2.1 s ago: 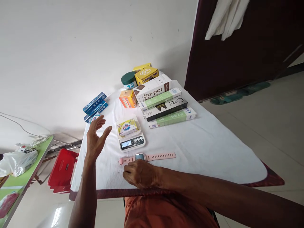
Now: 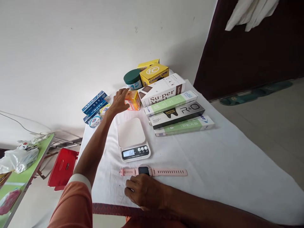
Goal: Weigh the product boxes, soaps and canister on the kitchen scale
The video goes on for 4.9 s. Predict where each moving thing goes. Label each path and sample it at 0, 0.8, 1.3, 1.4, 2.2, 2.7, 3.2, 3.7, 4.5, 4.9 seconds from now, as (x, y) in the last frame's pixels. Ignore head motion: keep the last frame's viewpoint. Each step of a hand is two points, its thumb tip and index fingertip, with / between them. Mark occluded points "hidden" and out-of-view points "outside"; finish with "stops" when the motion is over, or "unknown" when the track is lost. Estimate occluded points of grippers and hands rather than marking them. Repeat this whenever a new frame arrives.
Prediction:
orange soap pack: (133, 100) (124, 116) (128, 127) (128, 128) (128, 127) (92, 129) (93, 126) (87, 124) stops
white Super Meal box: (161, 92) (161, 92) (161, 92) (161, 92) (161, 92) (161, 92) (161, 92) (161, 92) (161, 90) (125, 98)
left hand: (126, 105)/(130, 89) (123, 121)/(116, 110) (129, 133)/(124, 119) (130, 133)/(124, 116) (130, 135)/(122, 119) (93, 131)/(84, 123) (96, 125)/(83, 114) (166, 98)/(156, 84) (156, 99)/(147, 84) (123, 107)/(110, 89)
right hand: (136, 196)/(131, 194) (129, 190)/(129, 190) (129, 189)/(129, 189) (129, 189)/(129, 189) (131, 188)/(132, 192) (131, 187)/(133, 192) (130, 188)/(131, 191) (130, 190)/(128, 190) stops

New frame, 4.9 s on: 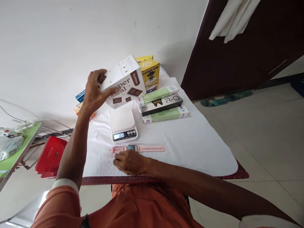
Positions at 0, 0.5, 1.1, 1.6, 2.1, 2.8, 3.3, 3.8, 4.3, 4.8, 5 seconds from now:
white Super Meal box: (122, 82) (115, 111) (114, 113) (86, 112) (83, 121) (79, 123) stops
light green toothpaste box: (157, 94) (157, 94) (157, 94) (157, 94) (157, 94) (157, 94) (153, 100) (139, 92) (113, 122) stops
left hand: (119, 90)/(108, 73) (113, 115)/(106, 101) (112, 115)/(101, 92) (85, 119)/(74, 105) (79, 124)/(74, 114) (81, 122)/(77, 116) (99, 129)/(102, 125) (100, 130)/(104, 127) (96, 127)/(104, 126) stops
right hand: (118, 164)/(118, 165) (118, 163)/(120, 165) (118, 162)/(121, 165) (119, 162)/(122, 166) (119, 162)/(122, 166) (119, 156)/(122, 159) (152, 105)/(152, 93) (137, 98)/(136, 93) (113, 124)/(111, 121) (111, 109)/(107, 96) (115, 102)/(110, 89)

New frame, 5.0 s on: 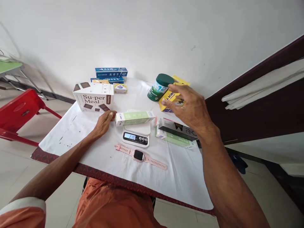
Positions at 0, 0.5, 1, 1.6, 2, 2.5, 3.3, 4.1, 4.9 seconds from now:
light green toothpaste box: (135, 118) (133, 117) (128, 75) (110, 76) stops
black R&O toothpaste box: (178, 129) (178, 129) (178, 129) (178, 129) (178, 129) (175, 127) (132, 118) (134, 120) (115, 73)
right hand: (159, 103)/(163, 88) (144, 119)/(137, 114) (135, 80)/(133, 73) (120, 77)/(118, 70) (159, 108)/(159, 105) (176, 135)/(174, 124) (136, 126)/(135, 113) (144, 129)/(142, 116) (123, 83)/(125, 78)

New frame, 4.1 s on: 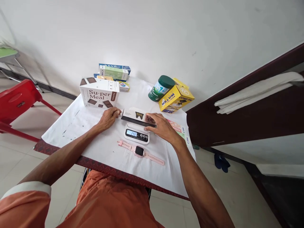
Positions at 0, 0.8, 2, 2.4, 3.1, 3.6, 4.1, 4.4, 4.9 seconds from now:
black R&O toothpaste box: (139, 117) (121, 71) (121, 81) stops
light green toothpaste box: (181, 135) hidden (172, 134) (171, 136) (163, 119) (141, 117) (142, 119) (141, 118) (145, 107)
right hand: (146, 127)/(145, 114) (128, 81)/(129, 75) (171, 136)/(173, 130) (172, 142)/(172, 133) (162, 129)/(167, 118) (145, 123)/(149, 111) (161, 122)/(163, 119) (146, 125)/(150, 114) (148, 113)/(152, 104)

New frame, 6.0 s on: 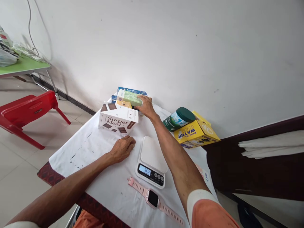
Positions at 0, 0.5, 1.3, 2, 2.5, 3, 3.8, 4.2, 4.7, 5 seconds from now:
pink toothpaste box: (202, 174) (202, 174) (193, 165) (163, 161) (162, 159) (162, 119) (136, 94) (134, 91) stops
right hand: (135, 107)/(136, 97) (184, 154)/(184, 146) (185, 169)/(191, 156) (178, 163)/(180, 149) (165, 168)/(169, 153) (164, 129)/(168, 117) (138, 106)/(146, 93) (202, 129)/(233, 127) (200, 136)/(227, 140) (201, 145)/(231, 141)

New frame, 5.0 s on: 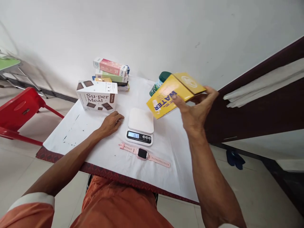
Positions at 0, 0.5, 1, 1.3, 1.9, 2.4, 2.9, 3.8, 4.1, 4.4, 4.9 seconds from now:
yellow WATER box: (175, 94) (154, 106) (154, 108) (154, 108) (150, 93) (129, 86) stops
green canister: (160, 82) (160, 82) (160, 82) (160, 82) (160, 82) (160, 82) (162, 85) (168, 86) (157, 102) (150, 108) (150, 109)
right hand: (174, 97)/(199, 86) (146, 107)/(174, 95) (186, 119)/(213, 110) (168, 118)/(194, 106) (147, 94)/(166, 85) (122, 88)/(137, 81) (157, 83)/(175, 73) (166, 83)/(183, 74) (155, 102)/(170, 84) (146, 111)/(162, 92) (210, 95)/(209, 80)

